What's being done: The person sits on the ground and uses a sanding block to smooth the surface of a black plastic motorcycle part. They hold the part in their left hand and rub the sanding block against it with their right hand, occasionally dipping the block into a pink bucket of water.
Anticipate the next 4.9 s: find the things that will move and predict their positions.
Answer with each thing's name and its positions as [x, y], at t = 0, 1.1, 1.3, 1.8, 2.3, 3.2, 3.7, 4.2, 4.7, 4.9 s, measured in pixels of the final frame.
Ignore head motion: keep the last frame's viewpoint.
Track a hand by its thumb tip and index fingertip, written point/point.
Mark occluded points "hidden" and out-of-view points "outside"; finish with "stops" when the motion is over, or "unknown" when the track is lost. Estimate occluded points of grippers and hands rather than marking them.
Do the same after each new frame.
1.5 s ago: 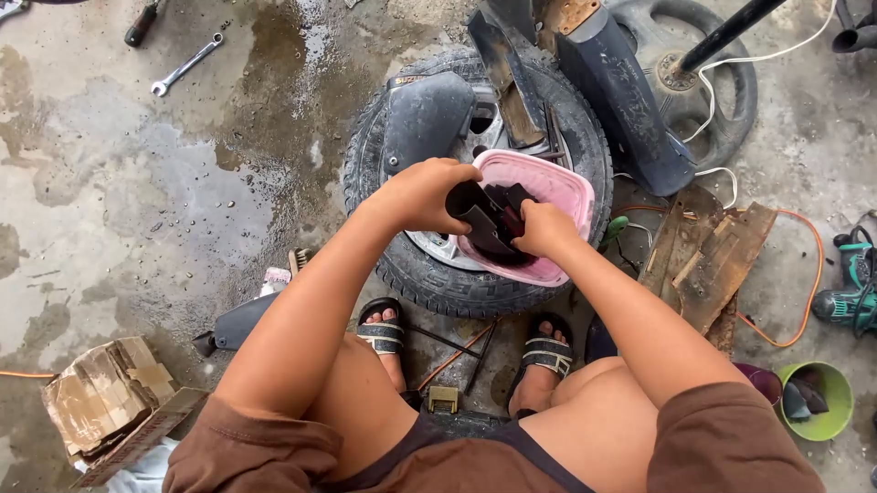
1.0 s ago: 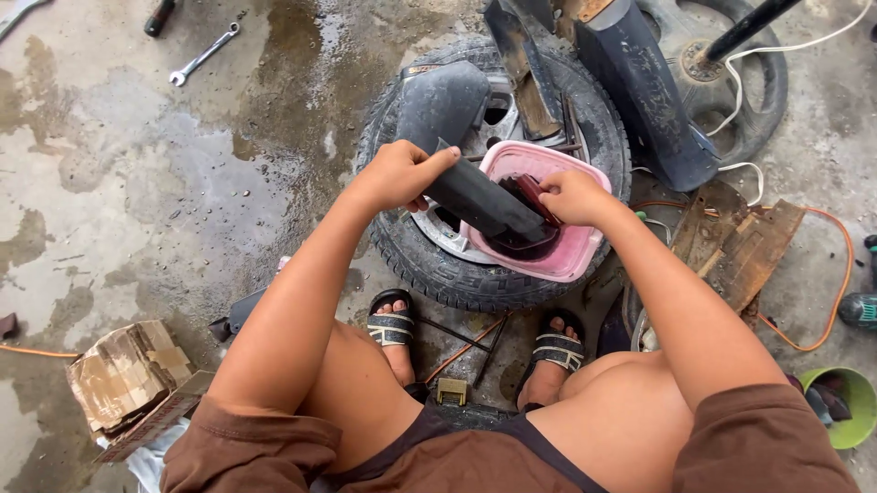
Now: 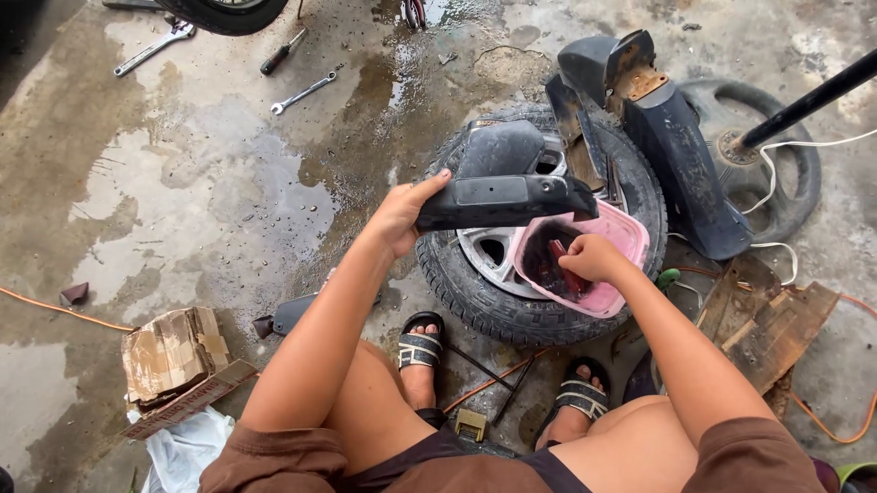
long black plastic motorcycle part: [504, 200] [450, 290] [454, 291] [427, 263] [403, 253] [422, 261] [455, 299] [458, 287] [447, 292] [445, 292]
dark red sanding block: [567, 266] [556, 270] [553, 266] [549, 265] [554, 268] [540, 270] [559, 262] [541, 268] [555, 261] [557, 240]
left hand: [450, 174]/[447, 195] [404, 292]/[421, 303] [411, 296]/[426, 303] [432, 300]/[430, 304] [413, 264]/[390, 251] [425, 290]/[408, 262] [454, 312]/[438, 289] [458, 324]/[438, 288] [431, 335]/[428, 284] [434, 339]/[428, 285]
right hand: [562, 267]/[569, 266] [564, 281]/[564, 273] [564, 273]/[561, 262] [559, 278]/[557, 266] [557, 277]/[553, 265] [548, 284]/[538, 271] [559, 274]/[562, 266] [553, 274]/[537, 265] [560, 274]/[553, 264] [562, 254]/[559, 247]

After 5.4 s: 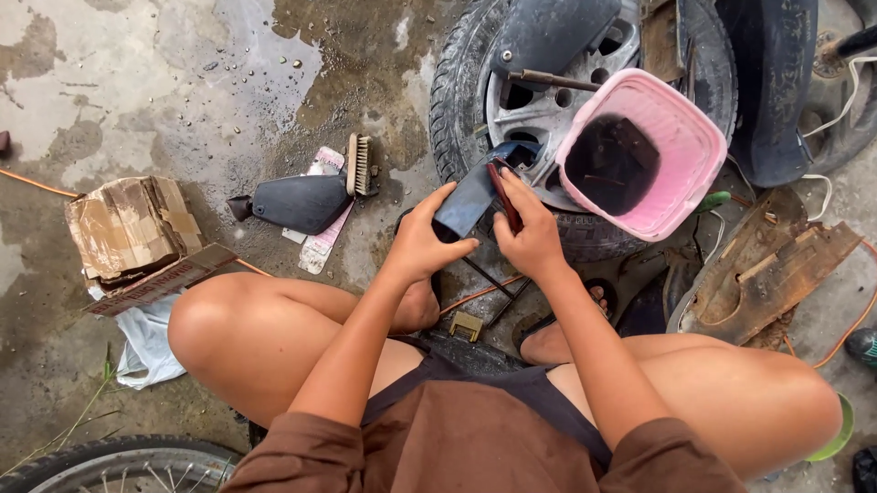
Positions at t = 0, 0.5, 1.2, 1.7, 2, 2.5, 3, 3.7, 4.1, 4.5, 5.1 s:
long black plastic motorcycle part: [471, 197] [476, 183] [453, 219] [444, 215] [464, 206] [503, 193] [491, 210] [492, 204] [484, 199] [481, 208] [475, 213]
dark red sanding block: [504, 196] [473, 195] [494, 202] [470, 229] [485, 219] [529, 207] [515, 221] [517, 210] [501, 225] [502, 224] [492, 227]
left hand: [475, 239]/[454, 177] [456, 197]/[461, 172] [411, 226]/[442, 203] [432, 216]/[456, 189] [459, 198]/[473, 178] [468, 181]/[513, 169] [471, 227]/[515, 180] [464, 200]/[509, 198] [481, 160]/[475, 201] [471, 163]/[476, 186] [465, 155]/[474, 187]
right hand: [499, 213]/[494, 179] [480, 220]/[467, 192] [496, 227]/[493, 187] [468, 244]/[464, 203] [459, 255]/[482, 195] [486, 242]/[532, 178] [475, 247]/[514, 188] [490, 235]/[514, 183] [471, 255]/[498, 192] [468, 255]/[510, 192] [485, 255]/[491, 203]

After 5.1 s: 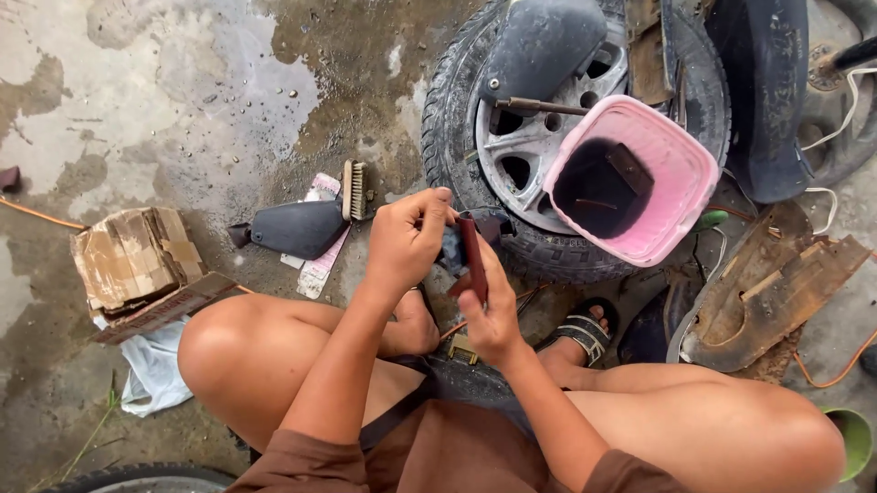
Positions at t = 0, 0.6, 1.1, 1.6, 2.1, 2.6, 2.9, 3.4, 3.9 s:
long black plastic motorcycle part: [454, 245] [457, 238] [472, 235] [462, 240] [472, 238] [472, 233] [478, 232] [470, 230] [461, 223]
dark red sanding block: [471, 259] [470, 264] [499, 243] [475, 267] [494, 256] [501, 236] [507, 236] [492, 232] [493, 243]
left hand: [441, 189]/[452, 219] [463, 206]/[455, 200] [462, 207]/[457, 194] [465, 207]/[463, 198] [471, 199]/[473, 193] [476, 197]/[468, 203] [462, 191]/[466, 213] [465, 180]/[473, 201] [484, 196]/[482, 205]
right hand: [464, 289]/[472, 233] [444, 290]/[477, 227] [470, 257]/[505, 213] [431, 307]/[477, 228] [477, 276]/[502, 220] [500, 260]/[507, 214] [507, 254]/[513, 219] [502, 247]/[490, 209] [495, 269]/[498, 221]

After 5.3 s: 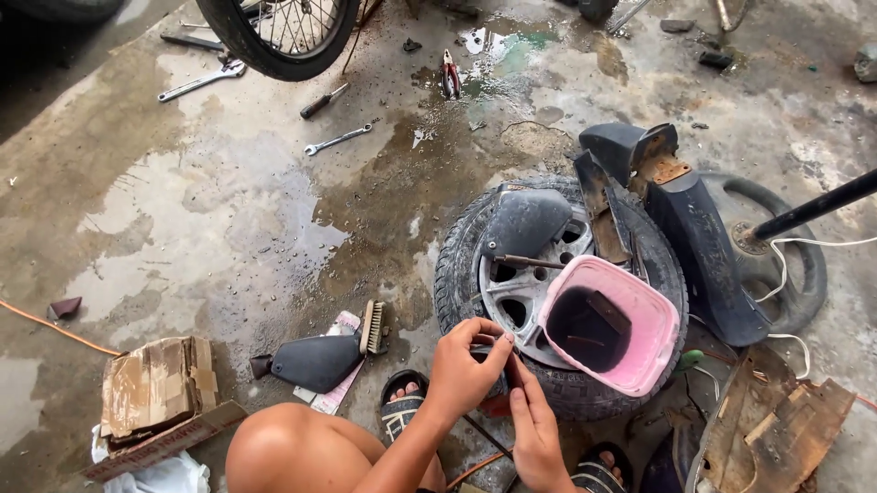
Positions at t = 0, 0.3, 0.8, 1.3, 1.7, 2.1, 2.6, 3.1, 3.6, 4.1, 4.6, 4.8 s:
dark red sanding block: [513, 371] [514, 375] [515, 369] [516, 357] [516, 379] [518, 375] [514, 372] [520, 365] [515, 359] [484, 367] [493, 365] [508, 361]
left hand: [508, 337]/[506, 342] [512, 334]/[511, 336] [509, 333]/[508, 339] [505, 329]/[505, 336] [507, 336]/[507, 341] [509, 334]/[510, 338] [510, 332]/[510, 338] [513, 332]/[510, 333] [486, 324]/[487, 338] [462, 329]/[458, 349] [471, 327]/[465, 347] [463, 333]/[459, 350]
right hand: [515, 389]/[512, 355] [517, 392]/[515, 355] [521, 387]/[514, 352] [520, 375]/[516, 347] [512, 392]/[511, 356] [512, 391]/[513, 356] [514, 388]/[512, 350] [524, 385]/[524, 353] [516, 373]/[513, 341] [478, 391]/[484, 351] [495, 394]/[499, 345] [501, 388]/[505, 349]

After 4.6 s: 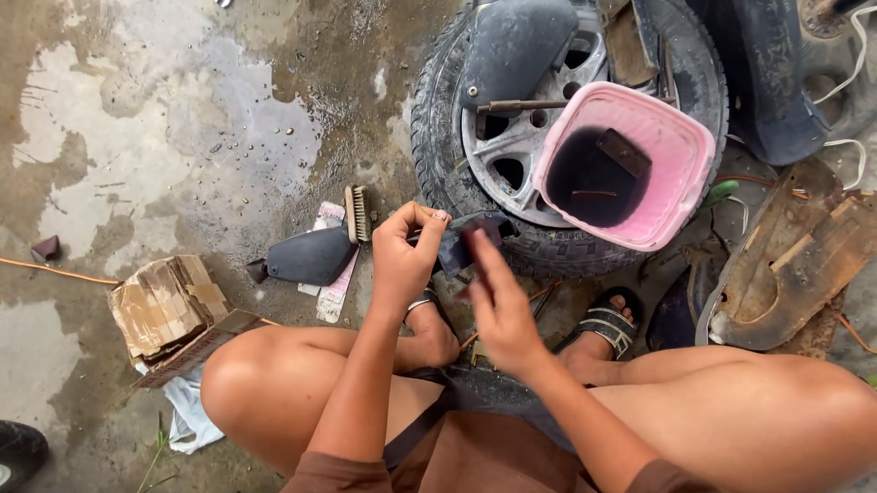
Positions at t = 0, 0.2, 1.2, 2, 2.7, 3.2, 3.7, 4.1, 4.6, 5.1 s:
dark red sanding block: [471, 252] [491, 242] [493, 243] [481, 257] [485, 250] [486, 248] [472, 263] [494, 246] [492, 243] [474, 265]
left hand: [439, 212]/[436, 235] [431, 220]/[429, 240] [435, 247]/[436, 257] [438, 240]/[445, 249] [438, 233]/[447, 242] [441, 234]/[447, 244] [437, 235]/[444, 242] [436, 231]/[441, 239] [445, 233]/[448, 241] [443, 234]/[447, 241]
right hand: [477, 283]/[475, 228] [485, 274]/[486, 229] [459, 301]/[492, 218] [446, 311]/[486, 230] [452, 301]/[488, 219] [453, 298]/[488, 217] [440, 311]/[468, 231] [463, 293]/[497, 224] [459, 290]/[497, 216] [446, 318]/[472, 242]

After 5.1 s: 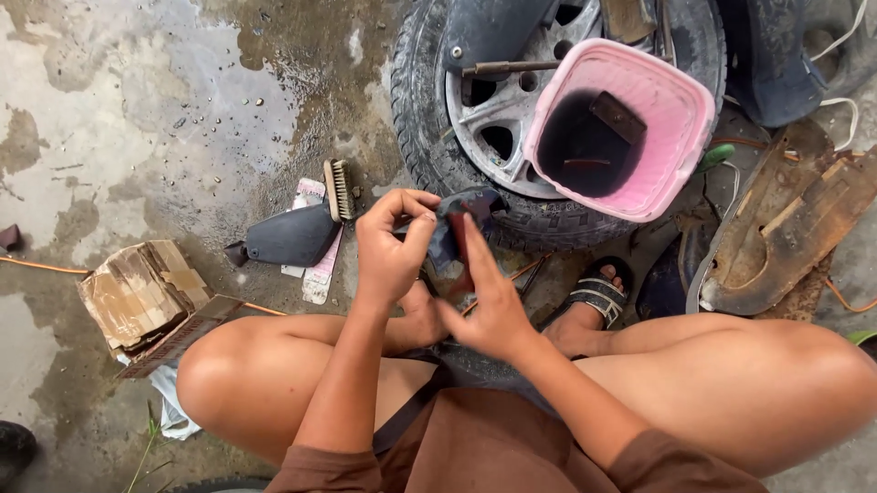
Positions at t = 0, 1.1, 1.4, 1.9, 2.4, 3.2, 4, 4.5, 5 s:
long black plastic motorcycle part: [447, 229] [462, 228] [461, 228] [463, 231] [452, 228] [429, 218] [445, 220] [449, 217] [489, 212]
dark red sanding block: [460, 246] [479, 246] [486, 242] [483, 251] [468, 257] [518, 218] [464, 242] [467, 233] [509, 219]
left hand: [426, 215]/[430, 221] [427, 225]/[435, 233] [428, 225]/[432, 231] [431, 232]/[438, 237] [427, 223]/[430, 227] [406, 218]/[389, 196] [425, 200]/[435, 201] [433, 193]/[442, 191] [501, 179]/[498, 181]
right hand: [434, 302]/[458, 222] [453, 306]/[487, 231] [444, 317]/[483, 238] [458, 304]/[492, 232] [437, 309]/[470, 230] [512, 235]/[510, 206] [444, 283]/[467, 209] [434, 282]/[469, 197] [458, 274]/[520, 182]

